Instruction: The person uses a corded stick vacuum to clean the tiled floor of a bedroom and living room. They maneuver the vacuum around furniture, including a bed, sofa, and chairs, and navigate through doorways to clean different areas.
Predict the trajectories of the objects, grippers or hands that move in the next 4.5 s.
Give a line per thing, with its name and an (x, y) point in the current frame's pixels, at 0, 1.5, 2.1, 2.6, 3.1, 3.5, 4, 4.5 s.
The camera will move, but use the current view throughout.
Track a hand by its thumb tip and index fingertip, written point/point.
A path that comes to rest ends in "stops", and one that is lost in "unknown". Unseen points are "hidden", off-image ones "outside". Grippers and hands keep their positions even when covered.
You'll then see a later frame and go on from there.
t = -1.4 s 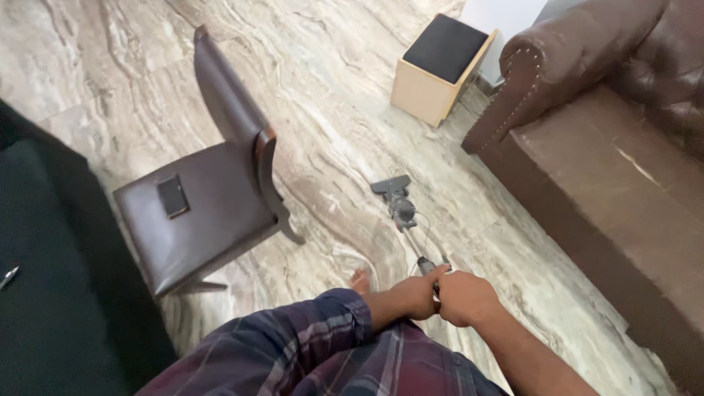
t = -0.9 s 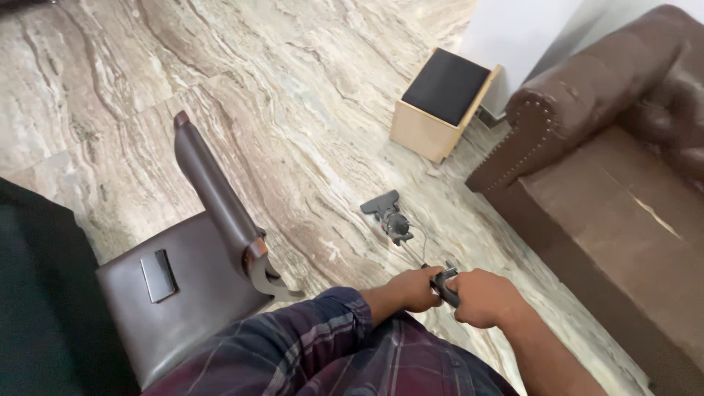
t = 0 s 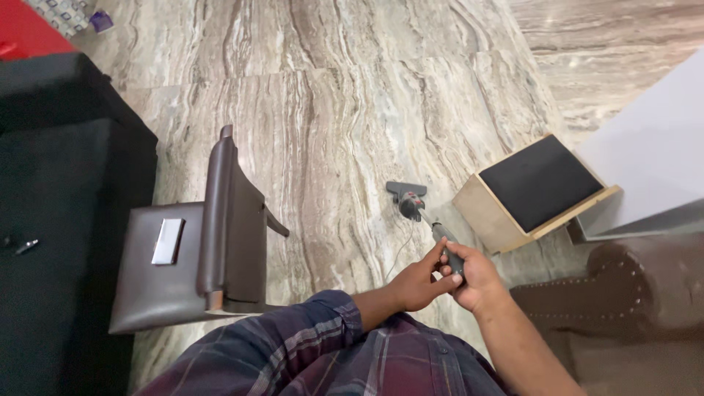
grey corded stick vacuum: (416, 210) (371, 73) (387, 35) (378, 31) (316, 20) outside outside outside
left hand: (454, 281)/(439, 239) (414, 134)/(402, 114) (435, 61)/(420, 52) (427, 56)/(415, 50) (372, 47)/(360, 41) (306, 10)/(297, 11) (300, 26)/(285, 27) outside
right hand: (450, 243)/(447, 248) (401, 120)/(405, 117) (422, 59)/(421, 59) (421, 41)/(429, 43) (364, 29)/(367, 33) outside (287, 7)/(290, 4) outside

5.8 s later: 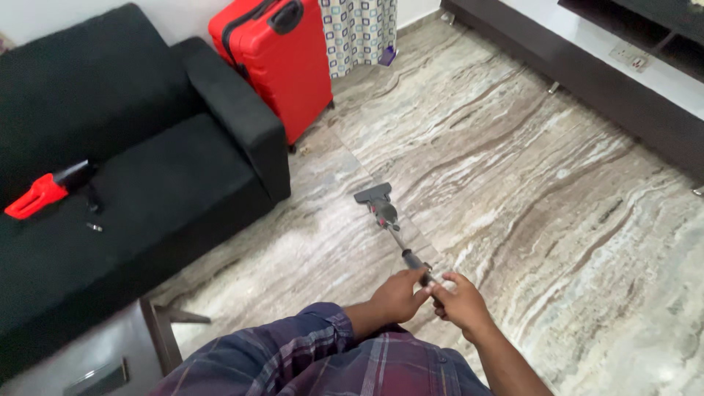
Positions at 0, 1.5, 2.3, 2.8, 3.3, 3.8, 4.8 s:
grey corded stick vacuum: (388, 220) (392, 125) (404, 80) (393, 42) (409, 35) (453, 5) outside
left hand: (430, 292)/(426, 270) (393, 156)/(383, 142) (416, 108)/(412, 101) (389, 42)/(388, 37) (394, 44)/(388, 42) (439, 17)/(433, 20) outside
right hand: (432, 283)/(438, 277) (401, 159)/(399, 164) (421, 113)/(414, 120) (406, 77)/(395, 80) (412, 66)/(400, 81) (441, 36)/(435, 25) outside

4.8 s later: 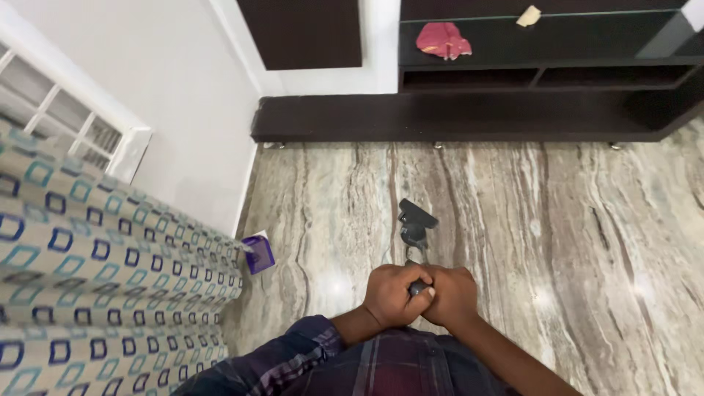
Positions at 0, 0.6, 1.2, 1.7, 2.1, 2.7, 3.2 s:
grey corded stick vacuum: (414, 239) (435, 197) (536, 133) (556, 95) (577, 79) (642, 88) outside
left hand: (429, 290)/(425, 282) (418, 248)/(418, 241) (505, 185)/(498, 178) (553, 129)/(545, 121) (539, 106)/(536, 101) (575, 106)/(579, 100) outside/(692, 82)
right hand: (413, 289)/(415, 282) (409, 255)/(416, 249) (498, 199)/(506, 192) (523, 151)/(525, 146) (519, 126)/(524, 126) (557, 124)/(562, 119) (653, 105)/(661, 108)

